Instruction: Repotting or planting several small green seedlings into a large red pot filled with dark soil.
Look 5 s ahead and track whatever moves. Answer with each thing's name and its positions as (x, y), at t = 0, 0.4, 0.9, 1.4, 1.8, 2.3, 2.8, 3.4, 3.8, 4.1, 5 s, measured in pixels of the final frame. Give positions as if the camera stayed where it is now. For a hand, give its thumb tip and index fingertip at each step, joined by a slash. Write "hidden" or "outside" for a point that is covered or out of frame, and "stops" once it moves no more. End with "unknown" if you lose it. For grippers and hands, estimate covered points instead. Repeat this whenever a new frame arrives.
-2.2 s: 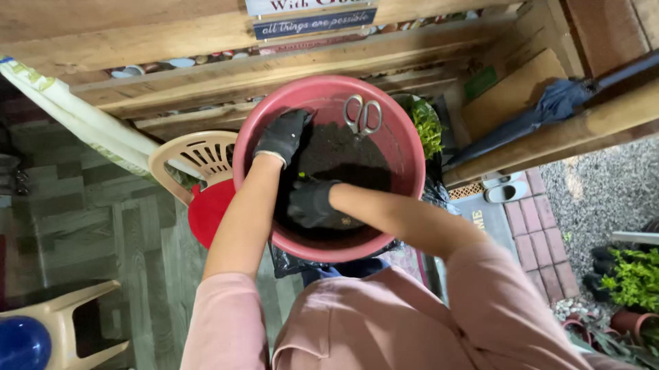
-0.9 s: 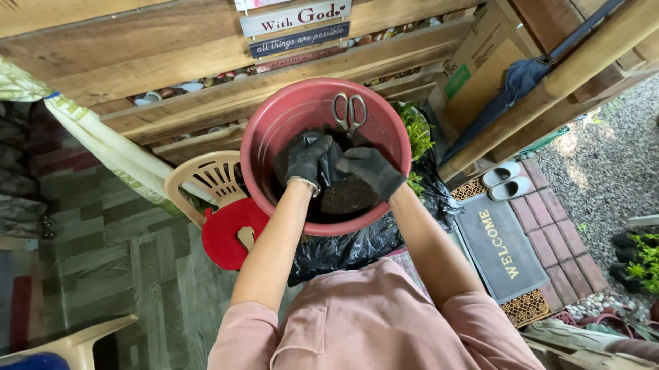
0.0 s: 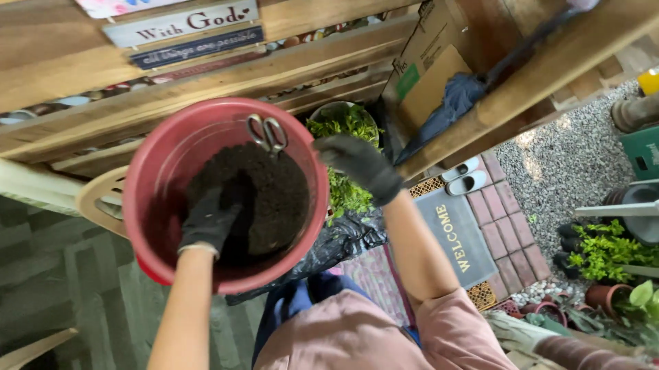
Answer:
small green leafy seedling: hidden hidden hidden (346, 124) (307, 125) (200, 199) (180, 209) (186, 204) (199, 203) (205, 201) (206, 193)
left hand: (235, 207)/(221, 189) (208, 193)/(183, 171) (200, 201)/(183, 184) (198, 198)/(184, 187) (215, 197)/(210, 185) (232, 212)/(231, 201) (215, 201)/(216, 192) (214, 203)/(216, 194) (229, 196)/(226, 187) (233, 196)/(229, 188) (233, 200)/(230, 185)
right hand: (322, 159)/(316, 148) (338, 154)/(339, 152) (330, 153)/(336, 152) (353, 135)/(356, 129) (324, 137)/(312, 120) (240, 194)/(238, 185) (238, 198)/(231, 203) (237, 208)/(237, 202) (242, 204)/(242, 195) (246, 201)/(245, 188) (245, 198)/(244, 194)

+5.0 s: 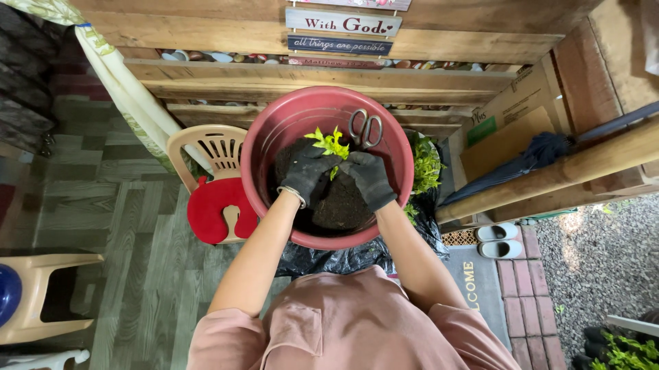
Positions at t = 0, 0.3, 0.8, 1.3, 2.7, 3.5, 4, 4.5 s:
small green leafy seedling: (328, 145) (321, 139) (343, 123) (341, 129) (340, 144) stops
left hand: (337, 161)/(336, 150) (324, 153)/(326, 148) (345, 133)/(339, 130) (338, 140)/(331, 139) (321, 171)/(315, 176) (331, 170)/(331, 171) (326, 165)/(328, 167) (321, 158)/(321, 160)
right hand: (342, 165)/(341, 162) (362, 156)/(360, 148) (377, 145)/(374, 137) (374, 148)/(370, 138) (345, 168)/(342, 164) (336, 161)/(336, 160) (338, 163)/(337, 163) (341, 162)/(343, 163)

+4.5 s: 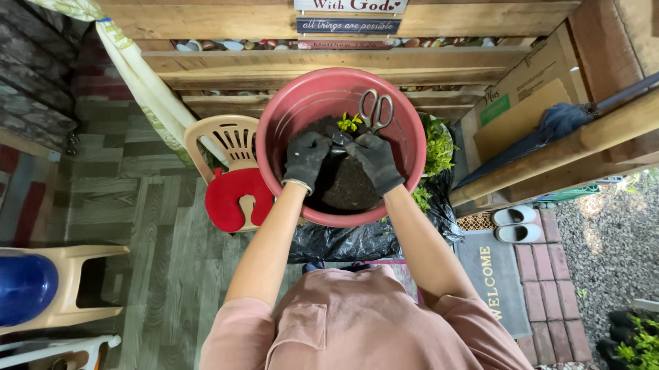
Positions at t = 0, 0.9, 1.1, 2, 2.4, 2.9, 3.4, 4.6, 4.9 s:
black plastic seedling bag: (338, 144) (351, 155) (349, 149) (338, 145) (348, 147) (340, 158) (344, 169) stops
left hand: (329, 143)/(328, 145) (329, 151)/(335, 147) (335, 152)/(342, 145) (316, 146)/(324, 136) (327, 151)/(336, 138) (339, 162)/(344, 143) (333, 157)/(340, 153) (330, 166)/(331, 157) (323, 152)/(321, 147)
right hand: (349, 147)/(351, 148) (371, 147)/(379, 140) (368, 149)/(366, 138) (342, 212)/(334, 206) (344, 191)/(336, 183) (343, 161)/(340, 149) (354, 179)/(347, 170) (348, 179)/(343, 166) (363, 163)/(350, 156)

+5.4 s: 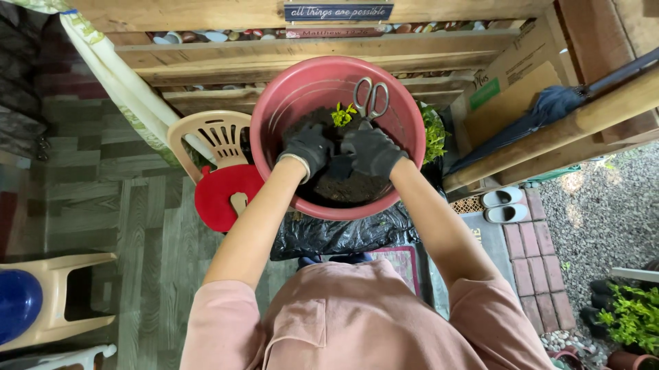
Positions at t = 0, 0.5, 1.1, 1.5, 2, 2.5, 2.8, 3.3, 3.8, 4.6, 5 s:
black plastic seedling bag: (339, 162) (339, 157) (330, 164) (334, 160) (332, 158) (339, 164) (335, 161) (347, 150) (350, 152) (339, 151) (345, 153)
left hand: (325, 152)/(325, 145) (332, 152)/(332, 151) (326, 152)/(318, 149) (322, 152)/(326, 149) (323, 154)/(328, 147) (337, 168)/(336, 151) (340, 169)/(339, 150) (332, 152)/(340, 137) (342, 159)/(347, 136) (344, 158)/(353, 140) (343, 162)/(350, 144)
right hand: (355, 164)/(346, 153) (353, 174)/(347, 163) (341, 163)/(340, 155) (359, 167)/(361, 147) (368, 193)/(349, 182) (340, 144)/(336, 134) (336, 147)/(336, 137) (339, 200)/(324, 198) (371, 184)/(355, 170) (347, 159)/(350, 159) (346, 160)/(348, 167)

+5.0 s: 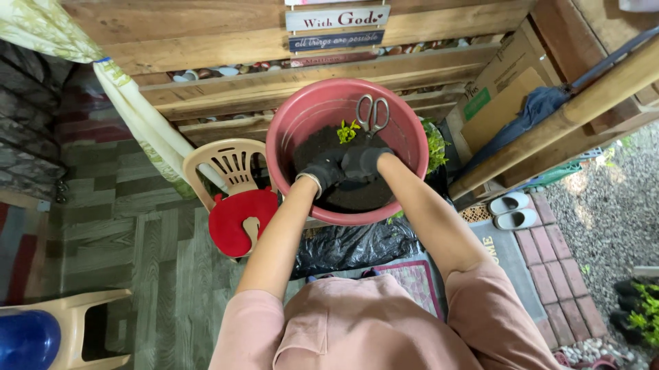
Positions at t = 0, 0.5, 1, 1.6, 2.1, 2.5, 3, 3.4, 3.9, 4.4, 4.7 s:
left hand: (346, 179)/(352, 162) (340, 180)/(348, 174) (338, 174)/(346, 167) (346, 182)/(354, 162) (344, 180)/(349, 167) (352, 178)/(356, 174) (341, 175)/(352, 169) (333, 181)/(342, 166) (332, 180)/(341, 165) (341, 176)/(352, 162) (341, 173)/(353, 160)
right hand: (348, 177)/(351, 183) (370, 156)/(370, 156) (351, 157)/(345, 148) (377, 193)/(366, 189) (351, 151)/(349, 146) (319, 156)/(314, 135) (363, 143)/(357, 142) (437, 178)/(436, 176) (431, 155)/(426, 155) (377, 165)/(377, 161) (384, 202)/(377, 191)

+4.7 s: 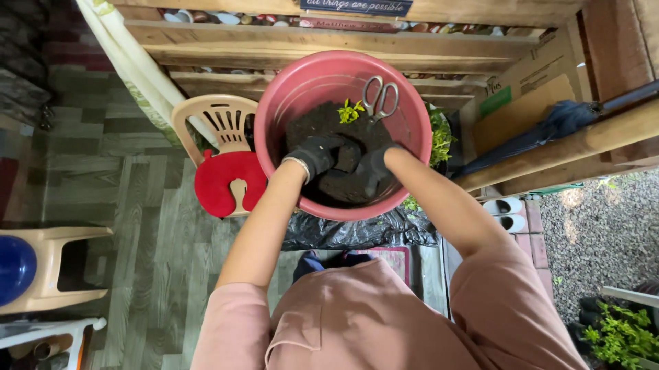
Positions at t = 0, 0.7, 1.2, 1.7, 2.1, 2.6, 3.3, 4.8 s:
black plastic seedling bag: (347, 156) (348, 154) (338, 154) (342, 134) (344, 118) (343, 125) (347, 108) (346, 110)
left hand: (330, 157)/(345, 144) (334, 157)/(342, 148) (342, 158)/(343, 147) (329, 124)/(337, 118) (315, 115)/(351, 111) (322, 112)/(348, 107) (323, 100)/(338, 99) (321, 101)/(350, 96)
right hand: (371, 193)/(366, 180) (354, 154)/(346, 145) (348, 174)/(341, 161) (356, 152)/(358, 136) (354, 141)/(352, 126) (353, 118)/(357, 97) (356, 162)/(351, 157) (356, 102)/(354, 88)

